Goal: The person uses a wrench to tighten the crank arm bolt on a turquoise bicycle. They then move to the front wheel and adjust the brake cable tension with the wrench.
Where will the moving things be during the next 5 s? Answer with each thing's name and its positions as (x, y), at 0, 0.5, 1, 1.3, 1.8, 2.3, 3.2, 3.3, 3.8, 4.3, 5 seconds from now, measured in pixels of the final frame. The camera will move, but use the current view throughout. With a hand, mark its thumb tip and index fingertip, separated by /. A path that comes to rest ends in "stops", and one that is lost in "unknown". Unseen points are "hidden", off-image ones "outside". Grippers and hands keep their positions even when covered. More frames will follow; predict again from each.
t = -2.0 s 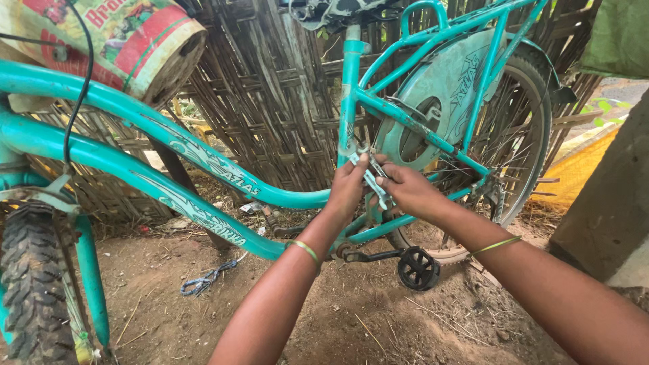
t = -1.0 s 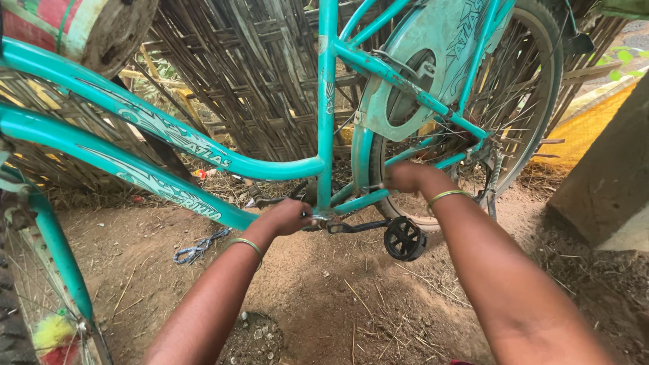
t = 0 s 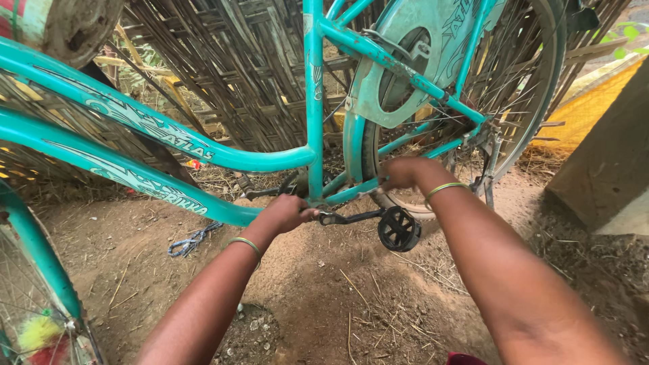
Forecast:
silver open-ended wrench: (309, 211) (331, 222) (322, 213) (317, 212) (324, 214) (319, 211) (329, 202) (317, 191) (318, 178) (347, 180) (311, 196)
silver open-ended wrench: (377, 189) (362, 189) (370, 191) (378, 190) (380, 194) (384, 190) (385, 191) (389, 187) (383, 187) (359, 205) (352, 211)
left hand: (319, 214)/(310, 215) (338, 222)/(329, 243) (331, 214)/(310, 221) (323, 216)/(304, 220) (329, 224)/(324, 228) (322, 214)/(301, 213) (328, 201)/(322, 215) (322, 188)/(322, 201) (322, 173)/(326, 177) (336, 176)/(339, 183) (303, 207)/(303, 206)
right hand: (381, 193)/(382, 187) (372, 194)/(374, 188) (379, 192)/(384, 187) (385, 196)/(386, 190) (388, 196)/(388, 189) (395, 193)/(396, 187) (398, 193)/(400, 185) (403, 191)/(402, 182) (396, 191)/(396, 184) (368, 208)/(373, 205) (358, 228)/(377, 238)

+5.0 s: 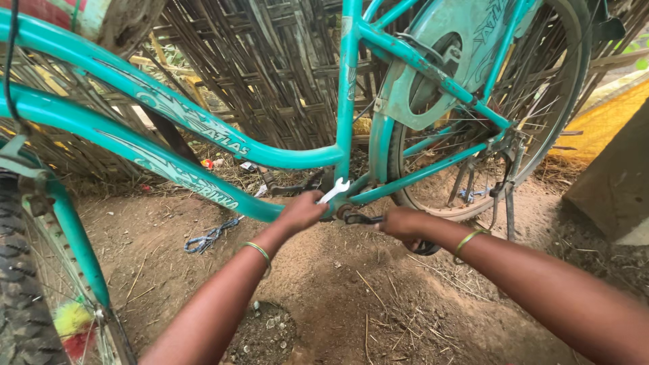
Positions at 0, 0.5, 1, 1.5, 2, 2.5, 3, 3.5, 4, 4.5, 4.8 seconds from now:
silver open-ended wrench: (331, 195) (329, 208) (322, 206) (325, 201) (325, 201) (323, 200) (325, 202) stops
silver open-ended wrench: (371, 210) (366, 214) (374, 233) (348, 232) (379, 212) (373, 215) (377, 221) (369, 219) (371, 222) (366, 233) (361, 228)
right hand: (377, 226)/(396, 237) (373, 217)/(385, 227) (367, 223)/(372, 235) (353, 212)/(348, 220) (373, 218)/(366, 215) (374, 223)/(376, 213) (374, 229)/(375, 232) (371, 226)/(368, 215) (367, 222)/(371, 217) (367, 228)/(361, 225) (365, 227)/(357, 227)

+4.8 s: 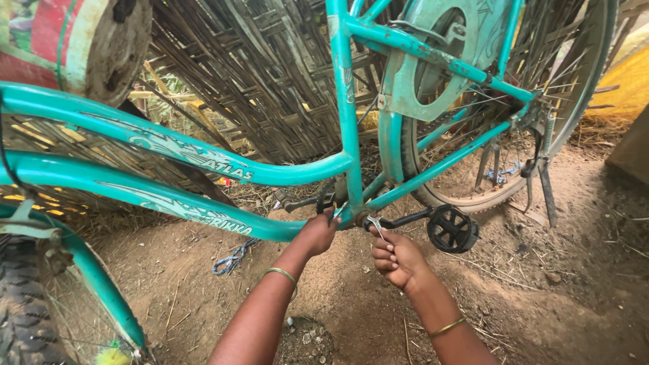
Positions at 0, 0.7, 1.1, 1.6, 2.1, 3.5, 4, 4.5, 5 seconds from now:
silver open-ended wrench: (379, 231) (324, 263) (371, 239) (385, 237) (377, 232) (369, 227) (373, 242) (370, 234) (366, 228)
black bicycle pedal and crank arm: (451, 229) (451, 229) (451, 229) (451, 229) (451, 229) (459, 213) (447, 200) stops
right hand: (383, 230)/(375, 231) (325, 269)/(318, 272) (378, 249)/(360, 251) (390, 244)/(378, 249) (376, 234)/(371, 233) (377, 219)/(363, 227) (374, 246)/(362, 258) (372, 232)/(367, 246) (368, 223)/(360, 240)

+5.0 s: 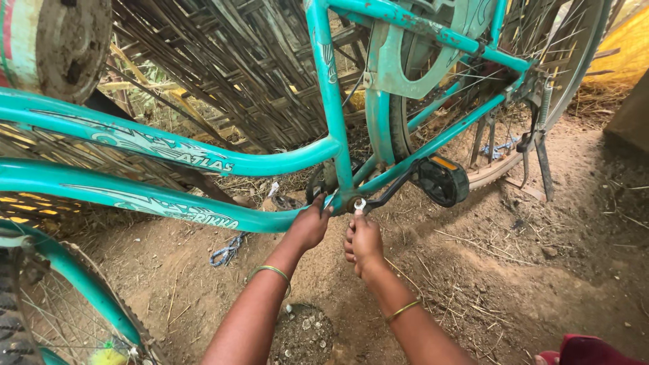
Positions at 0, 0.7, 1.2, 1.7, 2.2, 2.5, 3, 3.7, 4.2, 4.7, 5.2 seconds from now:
silver open-ended wrench: (359, 213) (367, 229) (361, 214) (357, 211) (360, 210) (373, 231) (489, 189) hidden hidden (338, 266) (383, 226)
black bicycle pedal and crank arm: (441, 180) (441, 180) (441, 180) (441, 180) (441, 180) (441, 180) (445, 179) (441, 232) (398, 276) (366, 287) (366, 287)
right hand: (361, 209)/(354, 226) (363, 237)/(354, 254) (362, 211)/(359, 226) (359, 209)/(353, 220) (360, 211)/(354, 231) (372, 235)/(365, 255) (451, 193)/(471, 204) (437, 243)/(441, 242) (386, 280)/(375, 295) (342, 279)/(327, 293) (388, 228)/(375, 246)

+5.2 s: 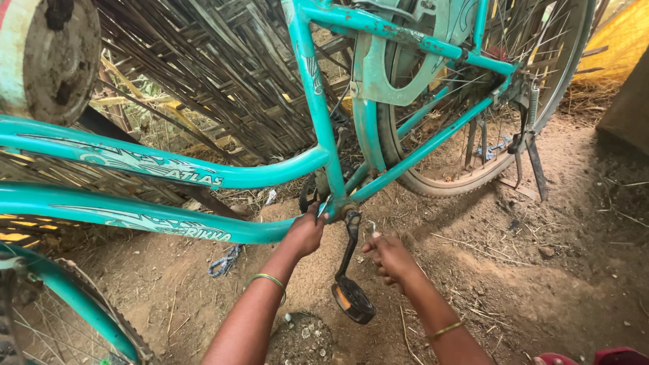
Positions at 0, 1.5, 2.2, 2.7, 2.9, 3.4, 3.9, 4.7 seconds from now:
silver open-ended wrench: (373, 234) (363, 233) (367, 232) (366, 232) (364, 229) (418, 199) (373, 238) (362, 232)
right hand: (378, 236)/(366, 254) (364, 232)/(360, 246) (368, 232)/(365, 246) (366, 231)/(361, 244) (366, 231)/(360, 247) (419, 207)/(410, 224) (379, 241)/(373, 256) (361, 232)/(361, 247)

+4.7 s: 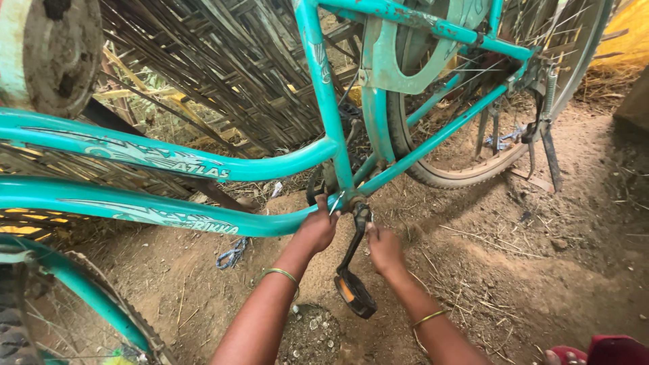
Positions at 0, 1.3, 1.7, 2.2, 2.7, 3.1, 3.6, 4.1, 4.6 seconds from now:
silver open-ended wrench: (371, 224) (376, 224) (375, 224) (386, 223) (380, 230) (372, 226) (378, 241) (369, 227) (371, 225)
right hand: (370, 224)/(370, 239) (375, 225)/(375, 237) (375, 226)/(373, 239) (389, 228)/(382, 245) (384, 236)/(379, 250) (371, 229)/(371, 241) (375, 240)/(369, 250) (372, 229)/(367, 244) (369, 226)/(371, 236)

